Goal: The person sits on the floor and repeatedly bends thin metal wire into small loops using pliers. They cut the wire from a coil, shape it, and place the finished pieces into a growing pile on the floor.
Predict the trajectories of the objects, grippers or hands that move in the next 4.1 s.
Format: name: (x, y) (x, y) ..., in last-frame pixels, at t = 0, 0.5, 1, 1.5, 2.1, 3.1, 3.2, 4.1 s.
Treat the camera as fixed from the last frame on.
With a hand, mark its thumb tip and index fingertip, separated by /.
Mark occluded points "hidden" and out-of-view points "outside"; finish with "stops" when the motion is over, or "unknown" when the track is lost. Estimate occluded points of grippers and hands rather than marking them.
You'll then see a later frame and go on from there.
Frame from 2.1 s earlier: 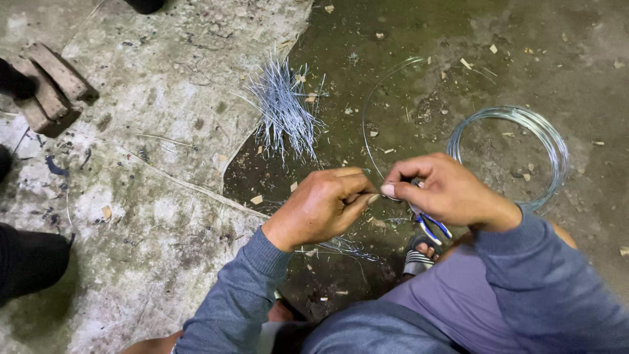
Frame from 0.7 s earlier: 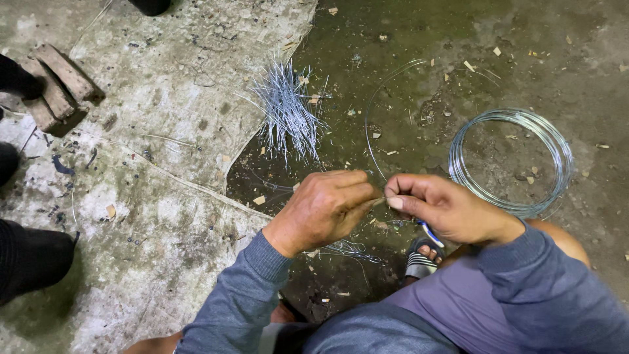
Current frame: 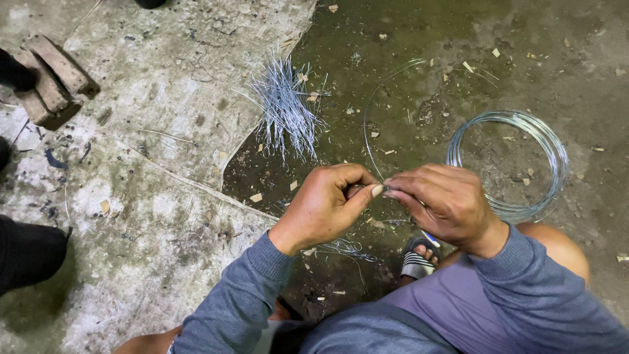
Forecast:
twisted bundle of long wire strands: (381, 187) (385, 196) (383, 191) (274, 202) (366, 118) (388, 107) (383, 107) (323, 74)
blue and cream handled pliers: (429, 237) (429, 237) (429, 237) hidden hidden (408, 208) (406, 209) (333, 154)
left hand: (376, 191)/(373, 192) (383, 208)/(374, 204) (379, 199)/(373, 194) (364, 207)/(363, 206) (385, 193)/(371, 160) (355, 168)/(351, 157) (352, 166)/(349, 155) (285, 151)/(281, 137)
right hand: (390, 193)/(391, 182) (393, 197)/(391, 208) (393, 192)/(388, 195) (383, 208)/(388, 201) (379, 171)/(377, 172) (419, 211)/(426, 210) (417, 211)/(424, 209) (356, 158)/(350, 161)

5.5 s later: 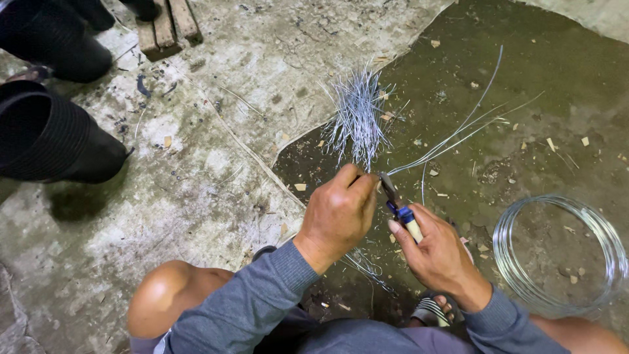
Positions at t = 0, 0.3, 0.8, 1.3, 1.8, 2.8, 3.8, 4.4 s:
twisted bundle of long wire strands: (439, 148) (440, 148) (439, 151) (439, 150) (443, 152) (461, 153) (449, 146) (450, 147)
blue and cream handled pliers: (400, 209) (401, 212) (399, 215) (401, 219) (404, 219) (405, 228) stops
left hand: (375, 190)/(376, 180) (379, 192)/(375, 185) (375, 194)/(375, 187) (375, 192)/(375, 189) (380, 193)/(383, 197) (376, 201)/(388, 209) (366, 211)/(373, 184) (367, 208)/(374, 188)
right hand: (393, 228)/(402, 224) (393, 227)/(404, 228) (392, 234)/(394, 232) (392, 232)/(400, 227) (395, 233)/(401, 227) (395, 241)/(395, 225) (395, 237)/(400, 228) (393, 242)/(398, 235)

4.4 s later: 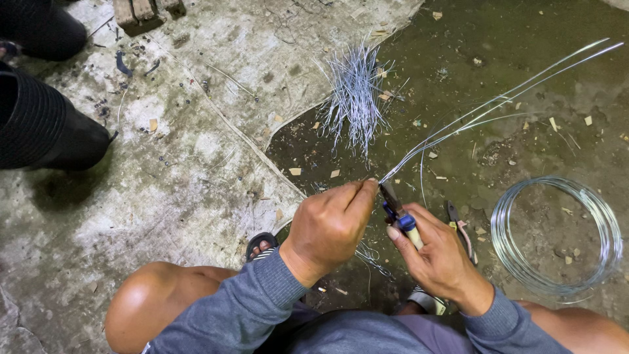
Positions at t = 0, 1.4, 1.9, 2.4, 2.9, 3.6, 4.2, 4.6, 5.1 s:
twisted bundle of long wire strands: (452, 131) (453, 132) (451, 134) (444, 128) (447, 126) (448, 125) (466, 153) (463, 155) (446, 154)
blue and cream handled pliers: (401, 217) (403, 221) (405, 221) (405, 220) (405, 221) (410, 221) (412, 227) (415, 231) (408, 227)
left hand: (364, 199)/(372, 177) (375, 200)/(375, 192) (376, 198)/(381, 194) (376, 195)/(384, 197) (376, 196)/(380, 197) (374, 200)/(383, 199) (378, 205)/(393, 217) (383, 211)/(393, 216) (378, 205)/(387, 210)

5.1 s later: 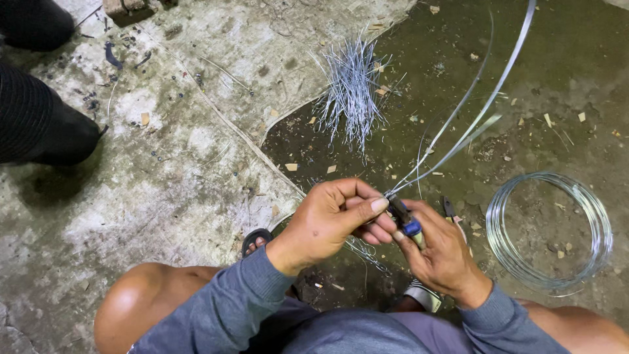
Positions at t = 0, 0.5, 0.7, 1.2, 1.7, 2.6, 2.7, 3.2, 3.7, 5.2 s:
twisted bundle of long wire strands: (447, 149) (461, 159) (458, 149) (425, 140) (427, 152) (396, 146) (404, 158) (388, 166) (353, 176) (355, 183)
blue and cream handled pliers: (407, 222) (413, 227) (410, 224) (410, 216) (412, 219) (435, 196) (428, 198) (424, 207) (394, 224) (406, 229)
left hand: (378, 200)/(387, 206) (384, 206)/(390, 210) (380, 207)/(379, 203) (375, 205)/(382, 204) (380, 209)/(382, 210) (377, 207)/(379, 201) (385, 214)/(388, 208) (383, 220)/(389, 211) (368, 210)/(376, 210) (373, 210)/(377, 205)
right hand: (396, 233)/(400, 215) (403, 233)/(408, 224) (402, 232)/(408, 227) (401, 230)/(402, 218) (406, 237)/(410, 222) (412, 216)/(421, 216) (399, 223)/(407, 223) (398, 230)/(400, 224) (379, 242)/(382, 236) (393, 243)/(397, 244)

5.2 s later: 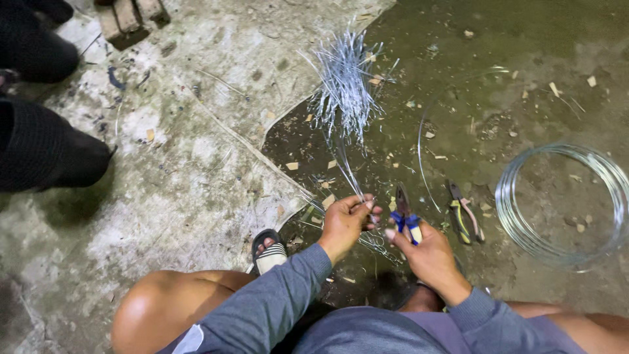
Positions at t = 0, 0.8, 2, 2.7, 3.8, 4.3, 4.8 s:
blue and cream handled pliers: (405, 218) (427, 229) (439, 249) stops
thin wire with looped end: hidden hidden (356, 228) (352, 219) (376, 216) (380, 206) (363, 146)
left hand: (371, 203)/(375, 197) (357, 170)/(349, 157) (370, 258)/(369, 257) (366, 236)/(371, 232) (374, 219)/(375, 207) (378, 210)/(375, 206) (359, 151)/(361, 144)
right hand: (392, 234)/(397, 234) (417, 233)/(434, 236) (433, 208)/(440, 203) (433, 205)/(436, 201) (483, 193)/(482, 191) (495, 203)/(500, 205) (534, 168)/(531, 168)

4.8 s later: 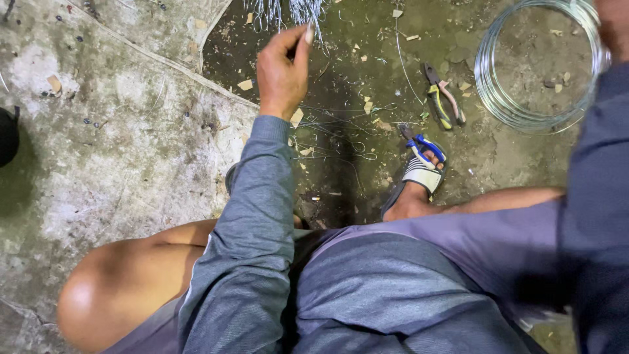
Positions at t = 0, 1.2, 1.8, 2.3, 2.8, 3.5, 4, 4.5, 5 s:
thin wire with looped end: (312, 27) (421, 29) outside outside (397, 3) (401, 21) (415, 12) (422, 13) (415, 25)
thin curved wire strand: hidden outside (402, 6) outside outside (408, 15) outside outside outside
left hand: (308, 35)/(308, 24) (416, 49)/(419, 32) (375, 4)/outside (371, 14)/outside (393, 23)/(403, 4) (394, 32)/(404, 33) (411, 37)/(402, 10) (401, 41)/outside (401, 45)/(403, 16)
right hand: (526, 6)/(522, 7) outside (427, 16)/(412, 11) (423, 6)/outside (423, 9)/outside (415, 34)/(404, 16) outside/(442, 3) (445, 11)/(443, 15) (486, 4)/(454, 7)

